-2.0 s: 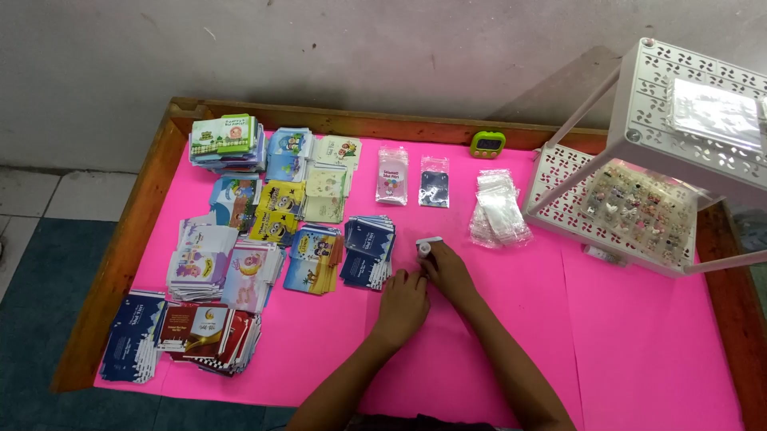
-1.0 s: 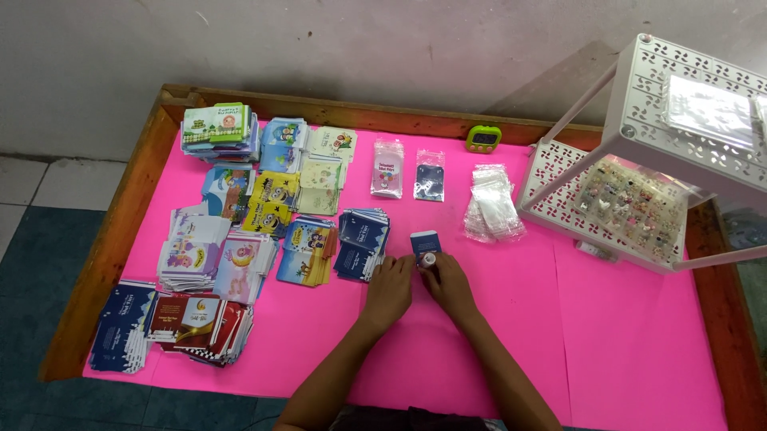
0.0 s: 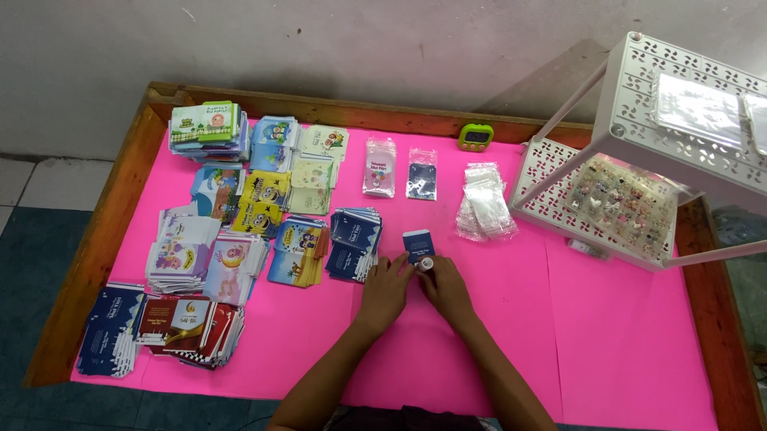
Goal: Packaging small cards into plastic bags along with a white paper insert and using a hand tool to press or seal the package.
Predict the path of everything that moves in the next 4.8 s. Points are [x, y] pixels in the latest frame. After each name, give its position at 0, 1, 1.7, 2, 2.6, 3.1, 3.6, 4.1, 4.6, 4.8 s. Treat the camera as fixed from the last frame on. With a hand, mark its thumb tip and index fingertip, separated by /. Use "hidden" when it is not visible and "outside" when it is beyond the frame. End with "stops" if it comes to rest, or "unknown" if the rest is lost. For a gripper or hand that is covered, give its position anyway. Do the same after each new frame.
glue stick: [425, 265] [447, 260] [498, 242] [525, 242] [540, 242] stops
left hand: [403, 277]/[410, 274] [402, 279]/[408, 275] [403, 277]/[405, 270] [403, 276]/[407, 272] [421, 267]/[427, 261] [474, 231]/[479, 227] [478, 227]/[477, 227] [468, 238]/[467, 233] [479, 235]/[464, 230] [476, 231]/[459, 228]
right hand: [416, 273]/[421, 265] [434, 267]/[441, 260] [493, 251]/[505, 244] [520, 250]/[530, 245] [541, 246]/[552, 239] [531, 243]/[546, 230] [524, 244]/[550, 230] [531, 243]/[572, 235] [523, 245]/[557, 241] [516, 247]/[546, 246]

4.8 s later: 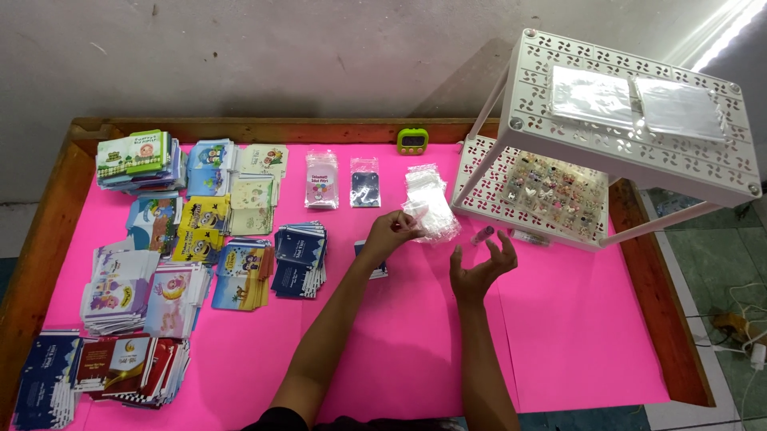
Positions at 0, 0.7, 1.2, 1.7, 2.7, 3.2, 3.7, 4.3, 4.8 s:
folded navy card envelope: [368, 257] [368, 257] [368, 257] [371, 260] [368, 259] [403, 244] [408, 247] [397, 253] [390, 259]
clear plastic bag: [422, 218] [423, 225] [381, 260] [374, 265] [365, 267] [359, 254] [374, 272] [374, 274] [374, 279]
left hand: [423, 233]/[407, 233] [418, 239]/[405, 236] [375, 262]/[375, 261] [378, 276]/[376, 277] [360, 267]/[362, 274] [363, 266]/[358, 270] [363, 269]/[371, 265] [373, 277]/[372, 275] [375, 280]/[373, 278]
right hand: [459, 245]/[486, 240] [421, 256]/[435, 236] [399, 266]/[395, 259] [395, 268]/[389, 255] [375, 267]/[384, 242] [410, 248]/[415, 236] [415, 249]/[419, 240] [404, 254]/[407, 249] [399, 260]/[400, 252]

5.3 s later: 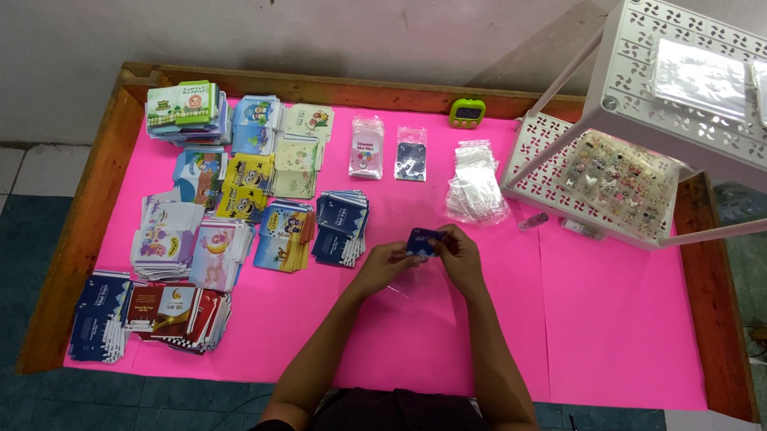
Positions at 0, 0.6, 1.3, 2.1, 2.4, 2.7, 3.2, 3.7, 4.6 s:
folded navy card envelope: [427, 242] [419, 238] [405, 261] [402, 273] [413, 252] [416, 244] [412, 163] stops
clear plastic bag: [407, 269] [408, 263] [405, 261] [403, 268] [414, 247] [417, 238] [413, 159] stops
left hand: [422, 258]/[425, 252] [420, 253]/[422, 251] [415, 251]/[418, 247] [405, 237]/[416, 239] [415, 244]/[413, 234] [407, 239]/[406, 233] [404, 161]/[399, 157] [399, 159]/[397, 157] [349, 210]/[349, 195]
right hand: [430, 240]/[431, 236] [422, 245]/[432, 220] [418, 243]/[413, 242] [409, 257]/[411, 250] [422, 240]/[428, 224] [439, 229]/[448, 211] [435, 227]/[434, 214] [431, 229]/[433, 212] [429, 234]/[431, 217]

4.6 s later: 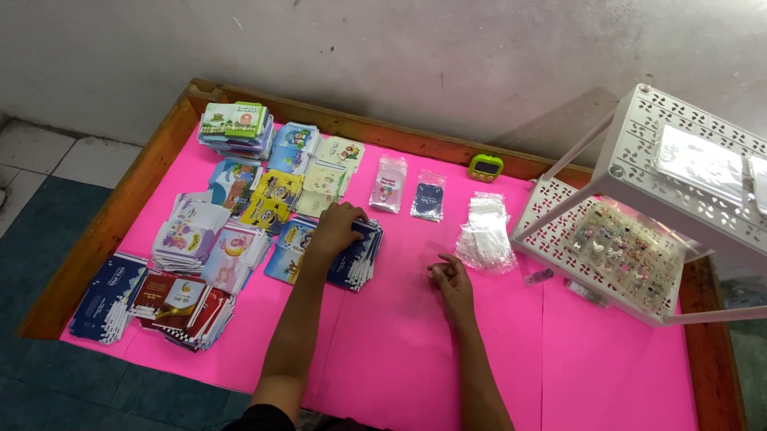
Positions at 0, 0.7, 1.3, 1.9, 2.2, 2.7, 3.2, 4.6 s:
glue stick: [539, 277] [539, 277] [539, 278] [518, 271] [463, 265] [434, 272] [425, 275] [426, 264]
unfolded navy envelope with white back: [354, 251] [349, 246] [457, 257] [449, 284] [442, 282] stops
left hand: [362, 237]/[364, 223] [357, 222]/[358, 219] [429, 262]/[432, 260] [410, 276]/[420, 270] [413, 289]/[416, 273] [416, 291]/[413, 289] [410, 298]/[408, 298] [410, 296]/[409, 296]
right hand: [434, 270]/[439, 254] [474, 269]/[477, 264] [526, 280]/[539, 279] [510, 271]/[521, 257] [460, 268]/[465, 253] [422, 275]/[426, 269] [420, 284]/[422, 269] [421, 273]/[422, 261]

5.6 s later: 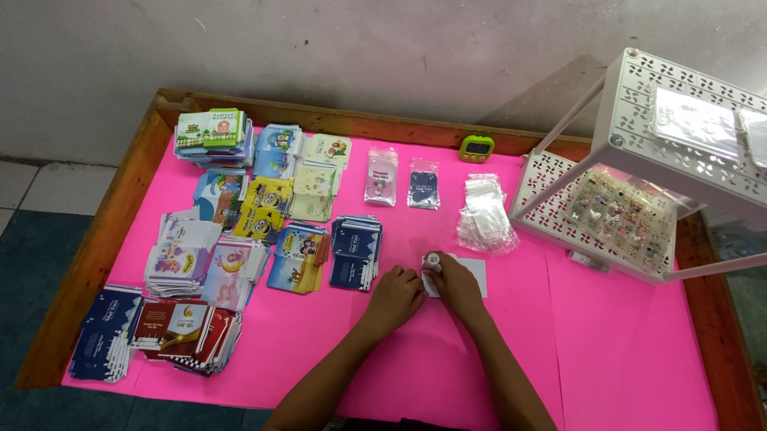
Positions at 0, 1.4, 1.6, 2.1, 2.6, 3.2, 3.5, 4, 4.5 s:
glue stick: [431, 261] [430, 269] [431, 260] [431, 270] [430, 283] [430, 279] [427, 259] [431, 269] [431, 258]
left hand: [422, 290]/[420, 290] [422, 290]/[419, 289] [422, 291]/[419, 290] [418, 290]/[417, 282] [410, 283]/[424, 277] [416, 287]/[424, 272] stops
right hand: [428, 270]/[426, 259] [429, 276]/[425, 264] [429, 268]/[429, 255] [427, 278]/[425, 266] [433, 289]/[423, 277] [432, 286]/[428, 278] [429, 270]/[426, 257] [429, 277]/[427, 267] [426, 268]/[429, 255]

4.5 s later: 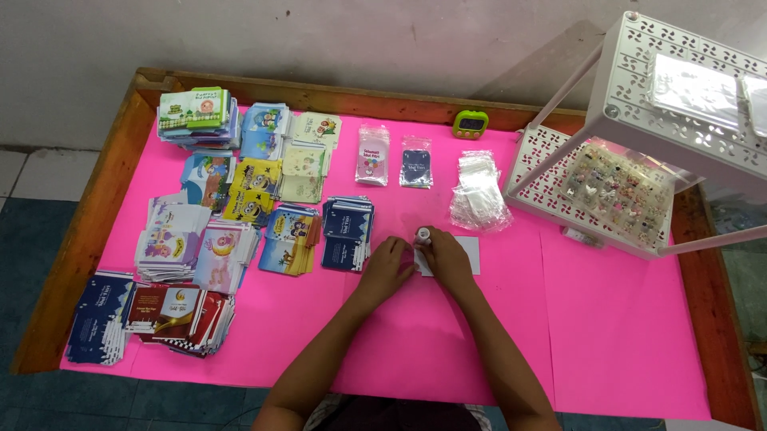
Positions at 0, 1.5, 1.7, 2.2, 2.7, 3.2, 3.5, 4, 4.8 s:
glue stick: [423, 236] [421, 261] [422, 258] [422, 242] [423, 247] [423, 237] [421, 231] [423, 256] [423, 236]
right hand: [419, 246]/[422, 233] [421, 269]/[418, 261] [420, 265]/[418, 258] [420, 252]/[420, 238] [419, 255]/[418, 245] [420, 246]/[420, 234] [419, 242]/[420, 230] [418, 263]/[418, 255] [420, 246]/[419, 233]

